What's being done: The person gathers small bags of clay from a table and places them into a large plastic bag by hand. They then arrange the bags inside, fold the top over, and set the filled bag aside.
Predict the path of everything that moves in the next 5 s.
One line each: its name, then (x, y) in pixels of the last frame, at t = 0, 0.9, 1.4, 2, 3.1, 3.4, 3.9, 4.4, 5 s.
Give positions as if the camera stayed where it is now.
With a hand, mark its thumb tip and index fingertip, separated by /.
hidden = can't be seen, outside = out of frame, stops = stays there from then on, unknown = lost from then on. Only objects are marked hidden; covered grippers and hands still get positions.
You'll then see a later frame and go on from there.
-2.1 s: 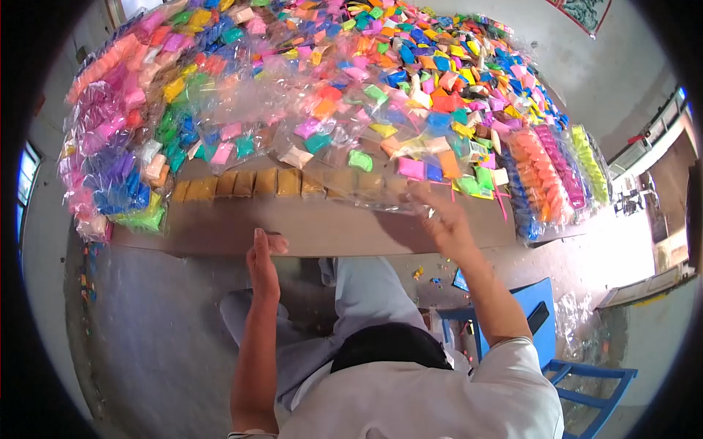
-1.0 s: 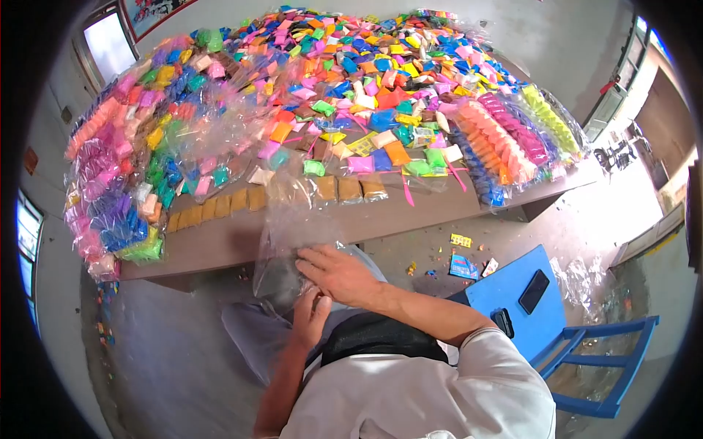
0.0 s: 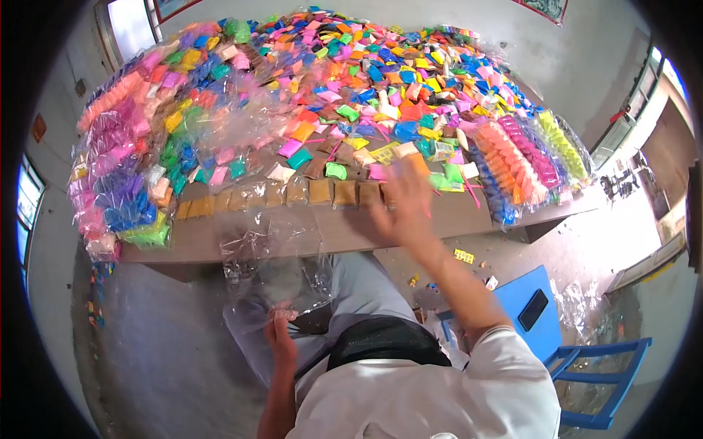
large clear plastic bag: (277, 255) (244, 246) (258, 243) (267, 255) (275, 253) stops
spare clear plastic bag: (398, 151) (398, 157) (329, 13) (241, 115) stops
green clay packet: (347, 112) (347, 112) (347, 112) (347, 112) (347, 112) (347, 112) (347, 112) (347, 112) (332, 114)
left hand: (278, 315)/(292, 317) (255, 308)/(269, 310) (263, 304)/(273, 307) (266, 305)/(273, 306) (280, 308)/(287, 311) stops
right hand: (374, 203)/(383, 169) (382, 171)/(378, 158) (331, 27)/(326, 13) (239, 109)/(244, 105) (351, 101)/(351, 103) (340, 133)/(342, 133) (357, 127)/(360, 122) (326, 129)/(333, 105) (333, 115)/(333, 102)

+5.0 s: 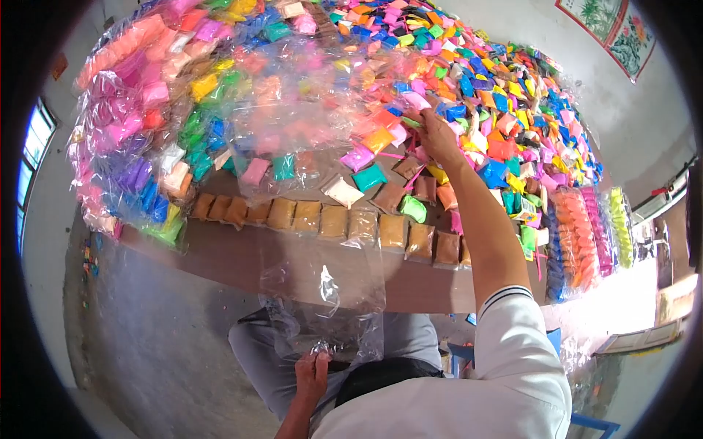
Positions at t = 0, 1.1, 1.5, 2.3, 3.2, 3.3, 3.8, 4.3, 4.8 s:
large clear plastic bag: (323, 285) (330, 305) (334, 334) (397, 347) (410, 344) (407, 342) (405, 351) (385, 345) (397, 341)
green clay packet: (412, 122) (319, 87) stops
left hand: (323, 356)/(327, 359) (327, 371)/(330, 372) (332, 393)/(337, 389) (318, 369)/(325, 364) (320, 361)/(343, 361) (329, 361)/(342, 362) (334, 357)/(342, 359) (333, 359)/(340, 364) (326, 357)/(333, 360)
right hand: (418, 128)/(422, 112) (391, 264)/(402, 228) (379, 289)/(382, 275) (448, 360)/(452, 355) (407, 388)/(403, 385) (404, 388)/(400, 383) (410, 379)/(411, 360) (452, 283)/(467, 274) (472, 291)/(467, 292)

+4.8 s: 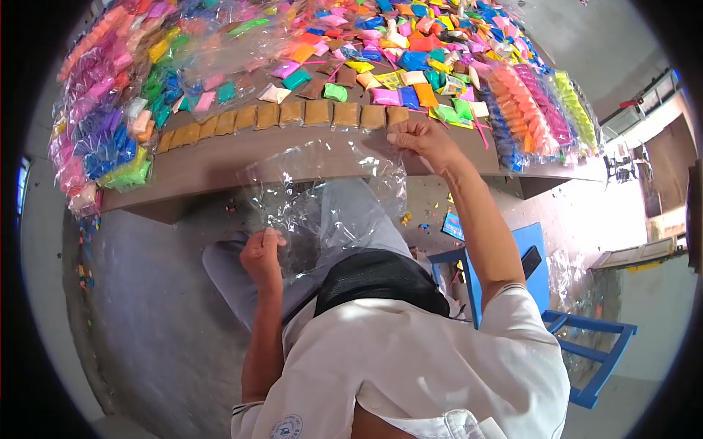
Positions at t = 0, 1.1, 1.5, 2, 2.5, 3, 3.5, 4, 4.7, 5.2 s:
large clear plastic bag: (330, 198) (344, 216) (347, 217) (349, 231) (343, 209) (316, 147) (315, 135) (315, 130) (326, 137) (321, 139)
left hand: (268, 229)/(277, 235) (259, 220)/(275, 228) (267, 187)/(279, 194) (276, 181)/(285, 184) (265, 174)/(274, 173) (228, 143)/(239, 143) (252, 122)/(262, 128) (262, 101)/(273, 108) (277, 118)/(287, 127) (272, 120)/(284, 129)
right hand: (392, 134)/(390, 140) (427, 229)/(425, 225) (427, 265)/(427, 254) (422, 304)/(410, 298) (439, 215)/(436, 206) (427, 121)/(430, 107) (333, 136)/(332, 91) (350, 136)/(353, 134) (366, 143)/(364, 142) (365, 139)/(365, 135)

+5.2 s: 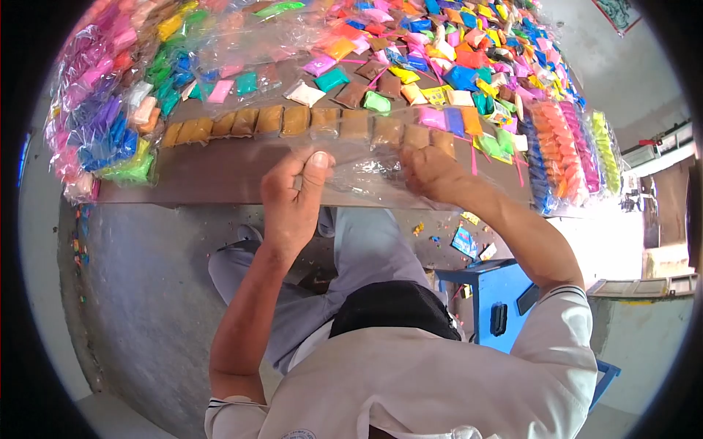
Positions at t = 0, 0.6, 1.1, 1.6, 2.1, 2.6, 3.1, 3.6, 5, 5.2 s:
large clear plastic bag: (368, 170) (413, 185) (408, 188) (408, 190) (399, 179) (389, 182) (389, 191) (382, 197) stops
left hand: (320, 152)/(330, 161) (322, 170)/(331, 176) (328, 180)/(339, 184) (339, 203)/(329, 191) (326, 183)/(331, 174) (303, 181)/(312, 177) (300, 185)/(306, 183) (290, 183)/(298, 192) (300, 184)/(309, 194) (303, 184)/(312, 191)
right hand: (411, 169)/(409, 163) (504, 248)/(507, 246) (401, 262)/(410, 220) (355, 228)/(349, 215) (365, 221)/(352, 192) (411, 232)/(416, 177) (530, 158)/(522, 155) (451, 157)/(442, 129) (425, 131)/(425, 106) (426, 138)/(422, 110)

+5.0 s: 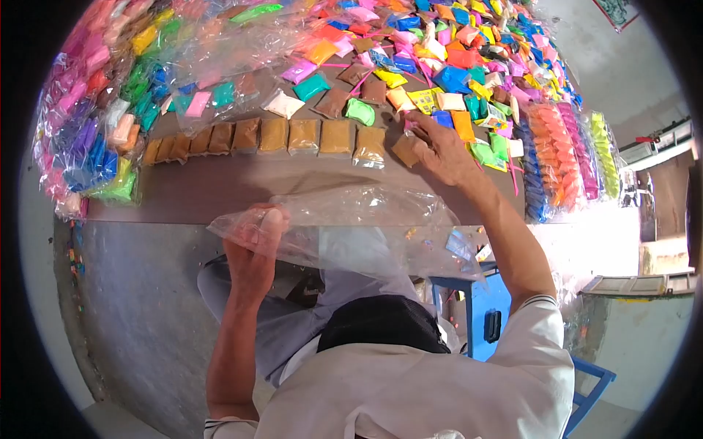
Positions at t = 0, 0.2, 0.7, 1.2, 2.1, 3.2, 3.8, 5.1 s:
large clear plastic bag: (357, 228) (358, 228) (370, 223) (400, 227) (397, 215) (372, 184) (361, 194) (361, 187)
pair of brown clay packets: (409, 149) (408, 149) (563, 249) (512, 261) (379, 209) (332, 210) (334, 209) (347, 195)
left hand: (271, 215)/(283, 224) (275, 215)/(287, 220) (286, 207)/(293, 211) (282, 208)/(291, 212) (305, 205)/(309, 217) (299, 190)/(309, 204) (264, 217)/(263, 211) (283, 210)/(274, 195)
right hand: (411, 144)/(411, 115) (412, 151)/(407, 120) (585, 243)/(546, 190) (539, 270)/(503, 218) (364, 217)/(387, 204) (332, 228)/(336, 193) (320, 214)/(322, 192) (343, 176)/(336, 182)

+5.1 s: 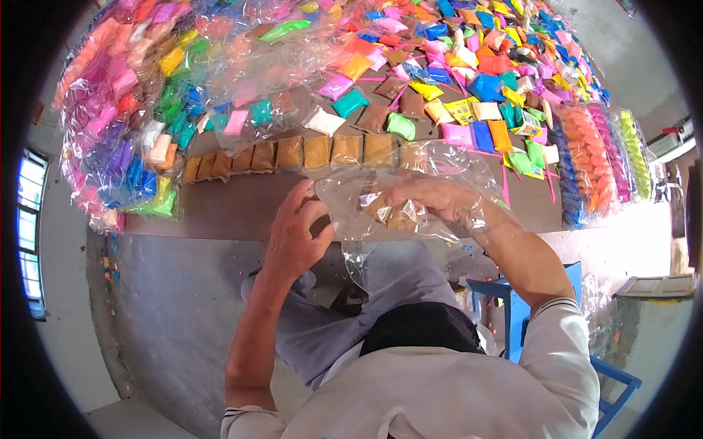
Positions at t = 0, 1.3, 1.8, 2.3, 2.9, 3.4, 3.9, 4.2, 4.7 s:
large clear plastic bag: (406, 203) (439, 208) (440, 212) (452, 231) (426, 213) (424, 198) (411, 211) (399, 209) (390, 197)
pair of brown clay packets: (393, 211) (412, 223) (415, 227) (412, 210) (395, 222) (394, 209) (384, 214) (374, 222) (375, 213)
left hand: (331, 227)/(322, 213) (362, 242)/(355, 227) (367, 238)/(364, 225) (373, 237)/(370, 229) (369, 243)/(365, 236) (362, 231)/(360, 226) (355, 224)/(353, 220) (349, 220)/(349, 214) (346, 218)/(350, 209)
right hand: (389, 193)/(382, 198) (409, 210)/(397, 219) (412, 217)/(401, 222) (416, 213)/(408, 195) (390, 219)/(383, 202) (399, 229)/(394, 186) (392, 231)/(388, 212) (393, 242)/(371, 216) (388, 229)/(372, 195)

